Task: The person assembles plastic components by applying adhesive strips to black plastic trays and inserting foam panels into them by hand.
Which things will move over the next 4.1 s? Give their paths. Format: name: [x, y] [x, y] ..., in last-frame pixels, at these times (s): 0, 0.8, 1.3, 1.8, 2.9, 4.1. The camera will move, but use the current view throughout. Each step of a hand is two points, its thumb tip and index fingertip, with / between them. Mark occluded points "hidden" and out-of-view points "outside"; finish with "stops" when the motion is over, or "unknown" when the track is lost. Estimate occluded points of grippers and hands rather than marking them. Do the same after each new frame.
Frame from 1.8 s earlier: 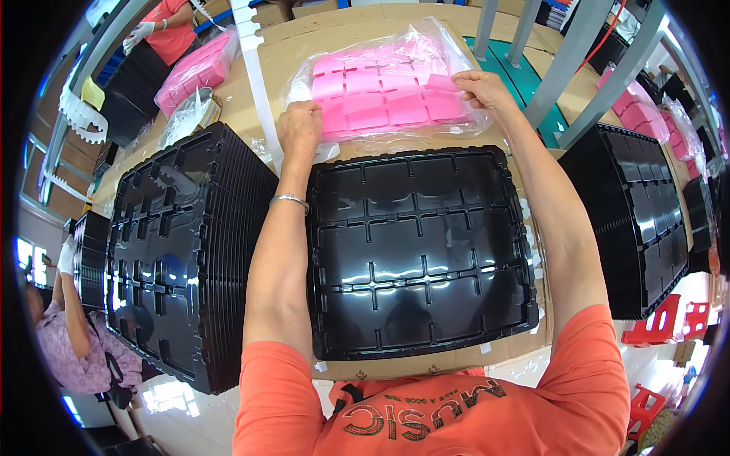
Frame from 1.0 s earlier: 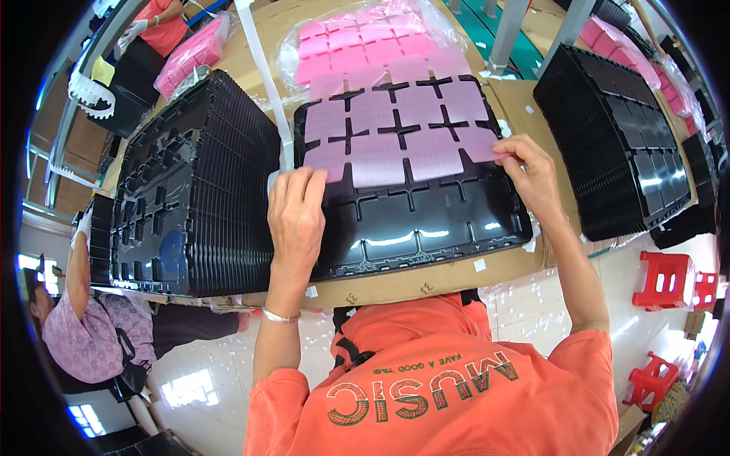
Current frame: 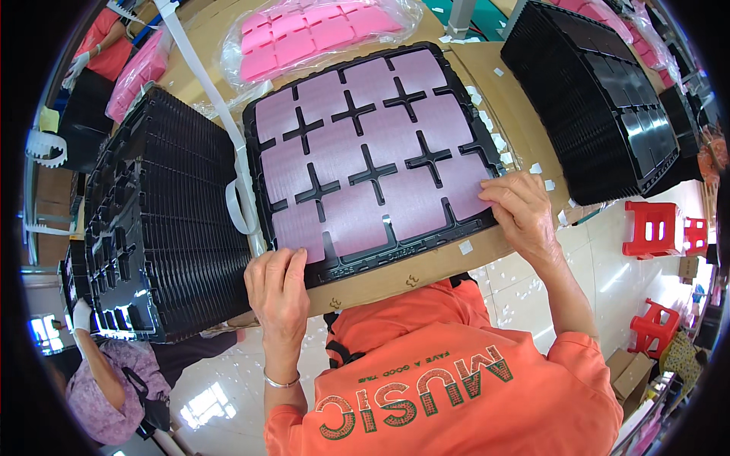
left hand: [294, 266]/[300, 251] [350, 279]/[311, 243] [337, 277]/[308, 256] [306, 237]/[284, 223] [308, 130]/[284, 124] [264, 146]/[271, 128]
right hand: [498, 202]/[491, 195] [489, 218]/[489, 195] [472, 238]/[487, 194] [475, 187]/[485, 147] [425, 92]/[428, 77] [436, 95]/[436, 72]

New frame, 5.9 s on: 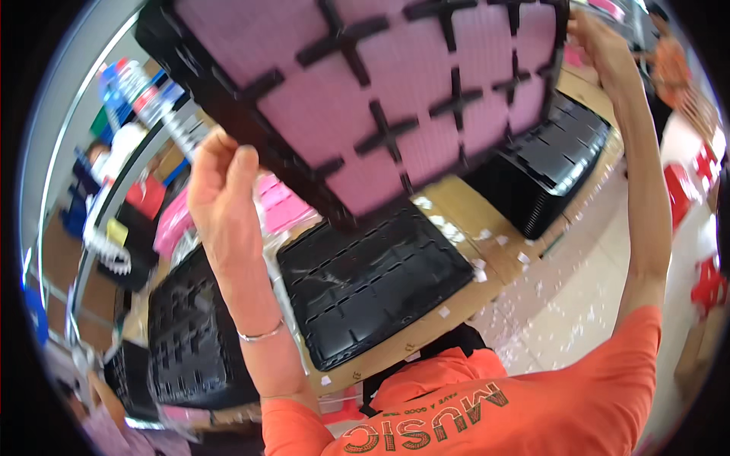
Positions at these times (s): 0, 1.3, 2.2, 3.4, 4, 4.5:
black plastic tray: [405, 91] [525, 115] [519, 115] [510, 122] stops
long white adhesive tab strip: [188, 137] [188, 137] [188, 137] [188, 137] [193, 190] [201, 206]
small white adhesive tab: hidden hidden hidden hidden [221, 184] [259, 219]
left hand: [257, 150]/[250, 131] [495, 155]/[502, 148] [509, 158]/[501, 145] [212, 192]/[197, 196] [224, 194]/[227, 195] [215, 210]/[213, 203]
right hand: [581, 17]/[568, 30] [609, 118]/[611, 114] [608, 120]/[602, 112] [568, 132]/[562, 107] [215, 180]/[222, 186] [256, 215]/[266, 215]

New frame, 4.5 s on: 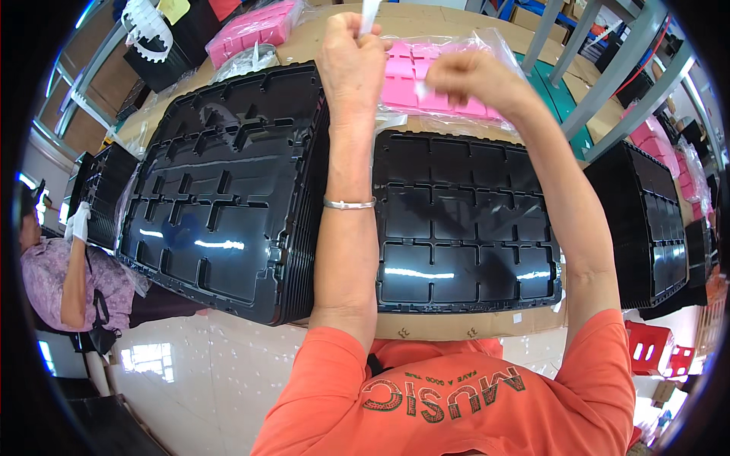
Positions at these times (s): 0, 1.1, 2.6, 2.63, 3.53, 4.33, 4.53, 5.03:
long white adhesive tab strip: [370, 16] outside outside outside outside outside outside [379, 69]
small white adhesive tab: [421, 89] [403, 163] stops
small white adhesive tab: hidden outside [400, 276] stops
small white adhesive tab: hidden hidden outside outside [533, 177] stops
small white adhesive tab: hidden hidden hidden hidden hidden outside outside [555, 226]
left hand: [368, 36]/[369, 26] [363, 18]/[365, 23] [363, 27]/[366, 25] [361, 26]/[364, 25] [361, 18]/[363, 27] [371, 31]/[373, 35] [363, 28]/[357, 30] [373, 149]/[367, 119]
right hand: [426, 83]/[434, 92] outside/[381, 4] outside outside [530, 173]/[531, 167] outside outside [560, 227]/[566, 222]

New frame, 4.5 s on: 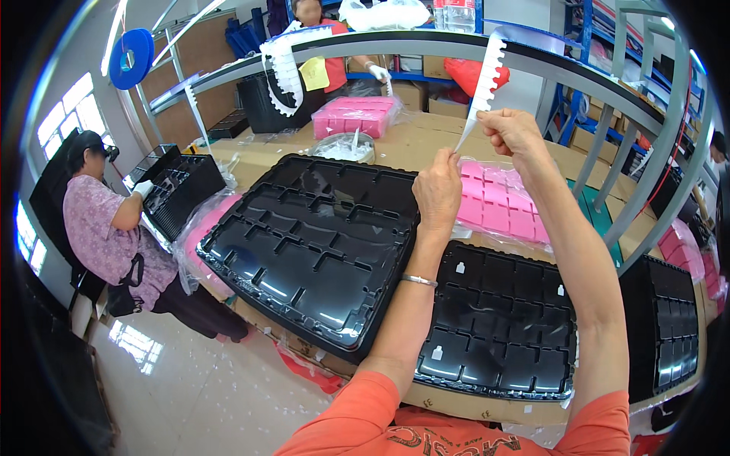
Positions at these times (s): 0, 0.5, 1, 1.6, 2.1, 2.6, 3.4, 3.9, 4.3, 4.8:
long white adhesive tab strip: [473, 117] [453, 176] stops
small white adhesive tab: [438, 353] [438, 353] [438, 353] [438, 353] [438, 353] [438, 350] [442, 352] [441, 352] [420, 398] hidden
small white adhesive tab: [480, 115] [571, 324] [557, 372] [558, 369] [557, 369] [557, 370] [557, 371] hidden hidden hidden
left hand: [456, 156]/[451, 156] [448, 249]/[449, 226] [426, 313]/[433, 297] [432, 346]/[436, 336] [429, 342]/[430, 334] [425, 348]/[431, 337] [431, 346]/[433, 345] [432, 344]/[434, 343] [407, 391]/[413, 388] [453, 256]/[459, 250]
right hand: [478, 114]/[486, 124] [575, 325]/[580, 322] [559, 368]/[563, 364] [571, 349]/[574, 346] [564, 371]/[569, 364] [567, 373]/[564, 371] [565, 366]/[568, 366] [539, 451]/[534, 439] [563, 393]/[562, 383] [567, 281]/[561, 282]

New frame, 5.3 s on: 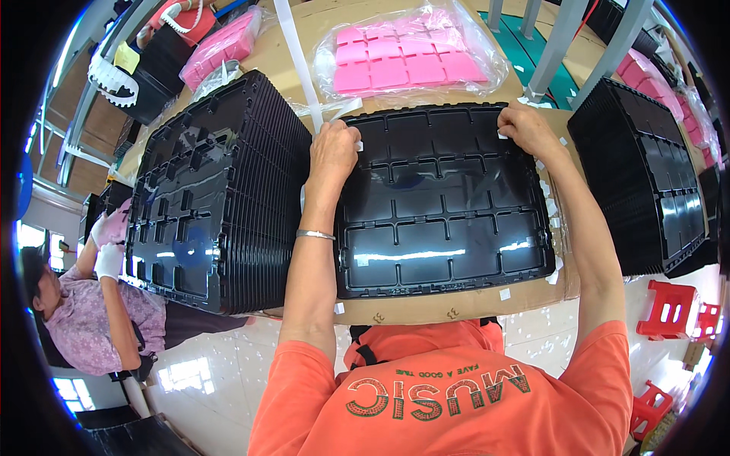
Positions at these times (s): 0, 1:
small white adhesive tab: [502, 135] [517, 151]
right hand: [506, 127]/[506, 126] [522, 149]/[522, 145]

